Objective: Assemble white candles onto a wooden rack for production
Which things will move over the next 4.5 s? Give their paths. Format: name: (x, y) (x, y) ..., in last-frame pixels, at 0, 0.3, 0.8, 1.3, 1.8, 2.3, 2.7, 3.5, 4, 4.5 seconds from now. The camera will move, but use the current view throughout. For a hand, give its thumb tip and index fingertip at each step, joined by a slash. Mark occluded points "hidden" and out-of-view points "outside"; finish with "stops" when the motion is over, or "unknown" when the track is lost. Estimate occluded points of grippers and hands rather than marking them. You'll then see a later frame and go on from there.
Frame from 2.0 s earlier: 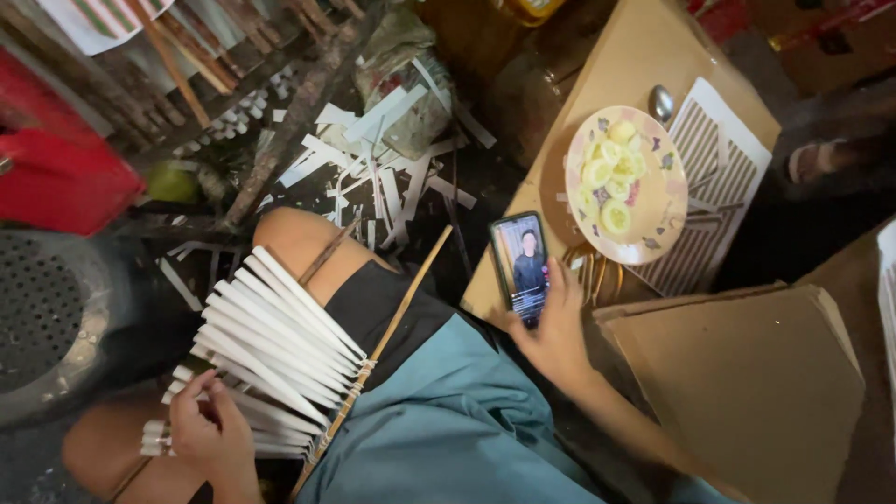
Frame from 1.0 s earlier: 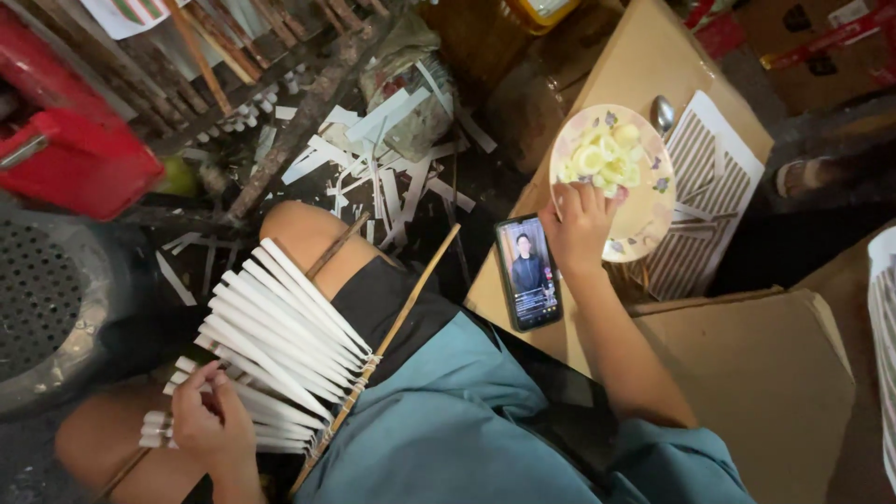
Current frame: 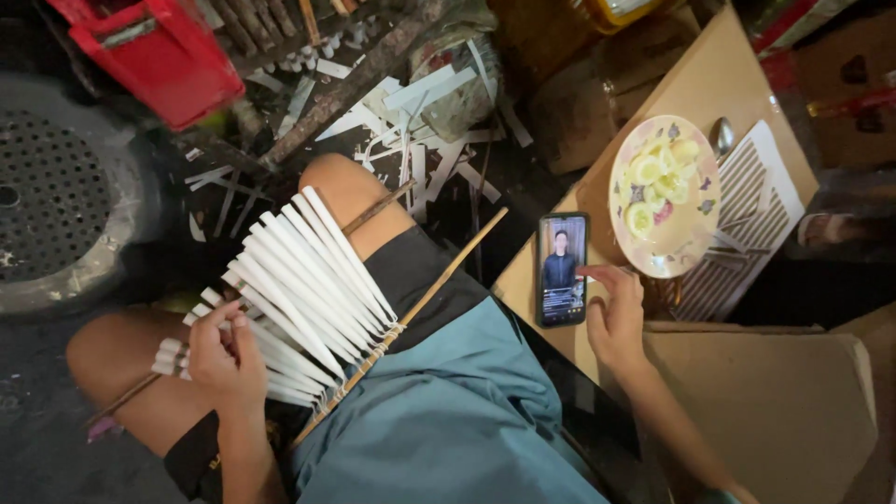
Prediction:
row of white candles tied to a wooden stick: (297, 305) (296, 301) (300, 305) (309, 311) (304, 305) (314, 302) (312, 304) (308, 307) (179, 404) (179, 404)
small striped label strip: hidden hidden hidden hidden hidden hidden hidden hidden (118, 383) (157, 379)
left hand: (234, 317)/(233, 305) (234, 315)/(236, 305) (242, 317)/(241, 301) (239, 314)/(244, 299) (236, 317)/(238, 302) (247, 312)/(249, 296) (247, 313)/(247, 299) (238, 316)/(214, 302) (52, 405)/(63, 374) (94, 368)/(147, 333)
right hand: (598, 303)/(585, 272) (581, 297)/(570, 270) (565, 308)/(565, 287) (349, 127)/(340, 103) outside/(181, 26) outside outside (173, 76)/outside (149, 403)/(182, 395) (164, 379)/(196, 368)

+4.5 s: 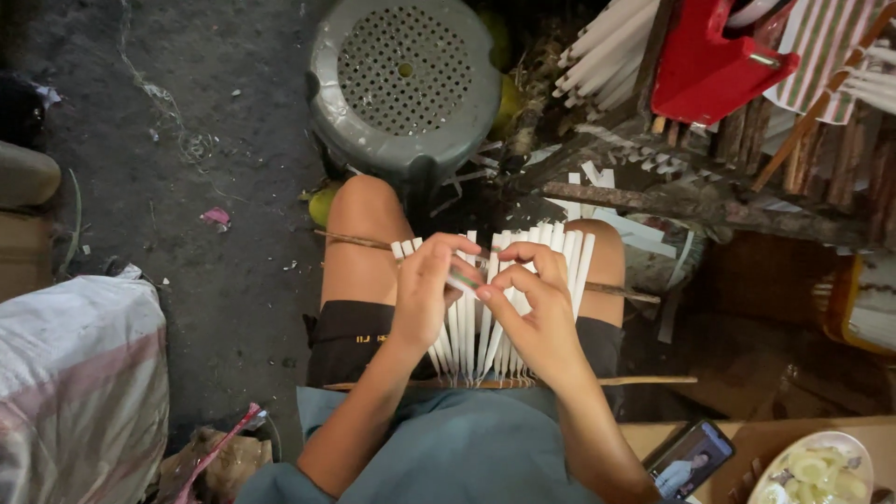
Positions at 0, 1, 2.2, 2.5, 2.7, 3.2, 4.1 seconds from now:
row of white candles tied to a wooden stick: (483, 311) (505, 301) (492, 302) (487, 303) (487, 303) (487, 306) (495, 306)
small striped label strip: (465, 281) (533, 262) (523, 289) (465, 292) (487, 265) (489, 256) (507, 260)
left hand: (444, 241)/(477, 248) (503, 297)/(521, 261) (514, 312)/(534, 288) (467, 244)/(480, 220) (469, 257)/(490, 228) (454, 254)/(476, 248) (496, 298)/(499, 271)
right hand: (481, 288)/(495, 299) (548, 264)/(557, 270) (485, 307)/(511, 230) (509, 295)/(548, 224) (476, 303)/(510, 231) (511, 267)/(508, 262) (496, 271)/(501, 260)

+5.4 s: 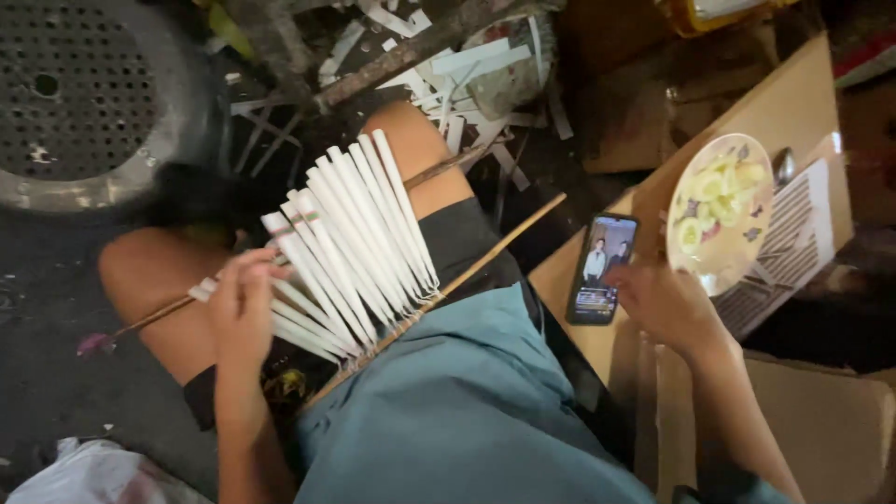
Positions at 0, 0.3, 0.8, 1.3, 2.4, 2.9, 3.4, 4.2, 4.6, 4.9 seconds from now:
row of white candles tied to a wooden stick: (343, 252) (339, 257) (339, 260) (341, 262) (334, 256) (329, 257) stops
cucumber slice: hidden hidden hidden hidden hidden hidden (719, 168) (784, 184) hidden hidden
right hand: (609, 284)/(623, 289) (628, 258)/(614, 252) (606, 127)/(599, 81) outside (741, 209)/(740, 207) (736, 180)/(725, 189) (728, 161)/(718, 167) (800, 193)/(792, 203) outside outside

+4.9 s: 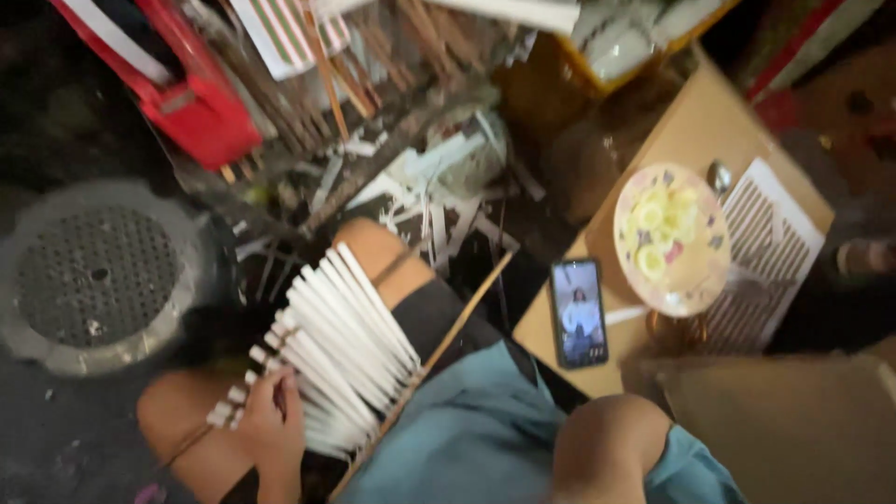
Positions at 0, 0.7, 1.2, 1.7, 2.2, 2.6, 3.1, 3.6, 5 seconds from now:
left hand: (287, 380)/(286, 370) (290, 373)/(294, 362) (289, 377)/(294, 366) (291, 375)/(294, 365) (288, 376)/(293, 366) (290, 378)/(294, 369) (294, 377)/(296, 368) (329, 391)/(328, 375) (399, 433)/(406, 422)
right hand: (511, 466)/(482, 503) (384, 491)/(393, 462) (378, 484)/(388, 464) (350, 445)/(363, 433) (348, 425)/(362, 424) (384, 394)/(382, 395) (588, 307)/(597, 315) (596, 245)/(585, 245) (613, 308)/(613, 294)

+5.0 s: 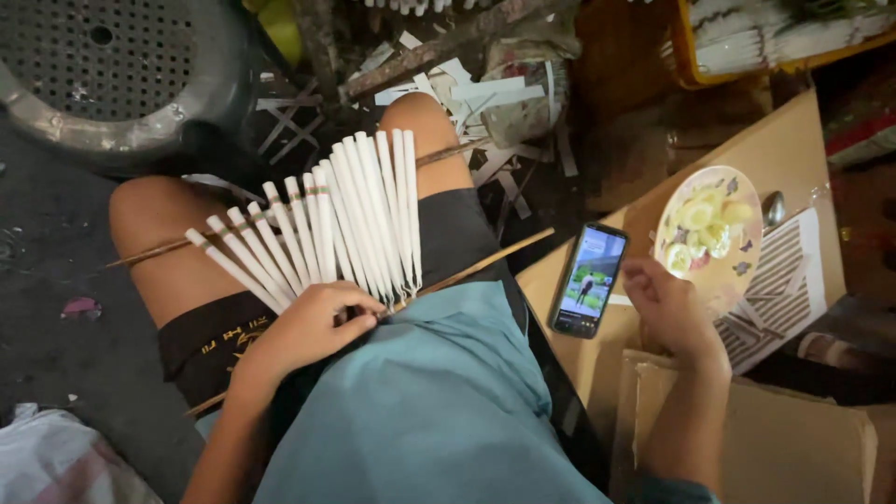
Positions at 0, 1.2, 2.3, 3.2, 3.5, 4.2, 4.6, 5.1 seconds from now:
row of white candles tied to a wooden stick: (333, 227) (328, 243) (325, 232) (324, 231) (321, 234) (323, 232) (313, 231) (308, 225)
cucumber slice: hidden (708, 226) (772, 233) (756, 210) outside hidden hidden hidden
left hand: (373, 320)/(382, 314) (232, 271)/(240, 262) (229, 259)/(232, 253) (234, 256)/(235, 254) (225, 265)/(230, 260) (228, 261)/(231, 262) (222, 261)/(225, 260) (216, 258)/(215, 253)
right hand: (622, 286)/(625, 274) (698, 224)/(717, 217) (784, 235)/(786, 235) (763, 223)/(779, 224) (852, 377)/(842, 369) outside (828, 217)/(826, 199) (757, 238)/(779, 236)

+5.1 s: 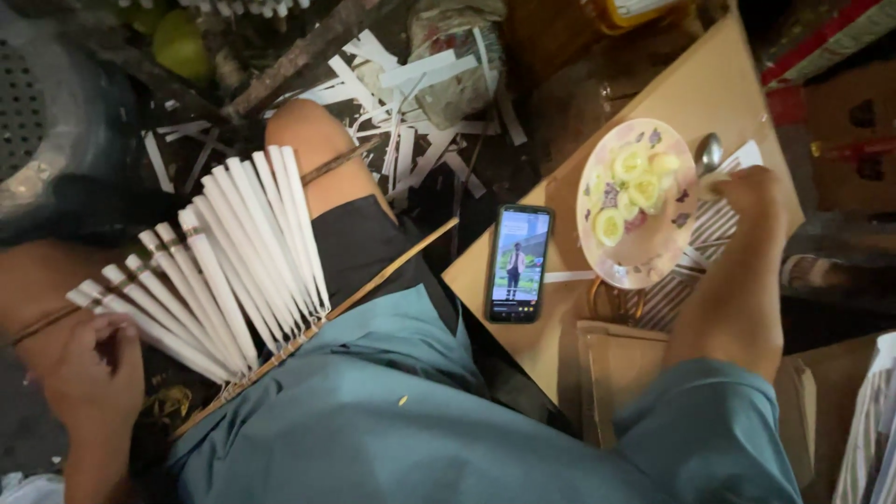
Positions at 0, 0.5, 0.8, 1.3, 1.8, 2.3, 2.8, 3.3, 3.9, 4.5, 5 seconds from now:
left hand: (121, 324)/(121, 318) (132, 326)/(133, 323) (134, 329)/(135, 320) (131, 335)/(135, 324) (135, 337)/(140, 326) (134, 338)/(136, 330) stops
right hand: (711, 189)/(735, 182) (632, 206)/(657, 171) (523, 281)/(545, 235) (364, 347)/(409, 281) (419, 345)/(420, 331) (606, 273)/(600, 274) (576, 264)/(597, 222) (560, 294)/(556, 258) (554, 330)/(556, 303) (538, 329)/(540, 305) (549, 320)/(551, 297)

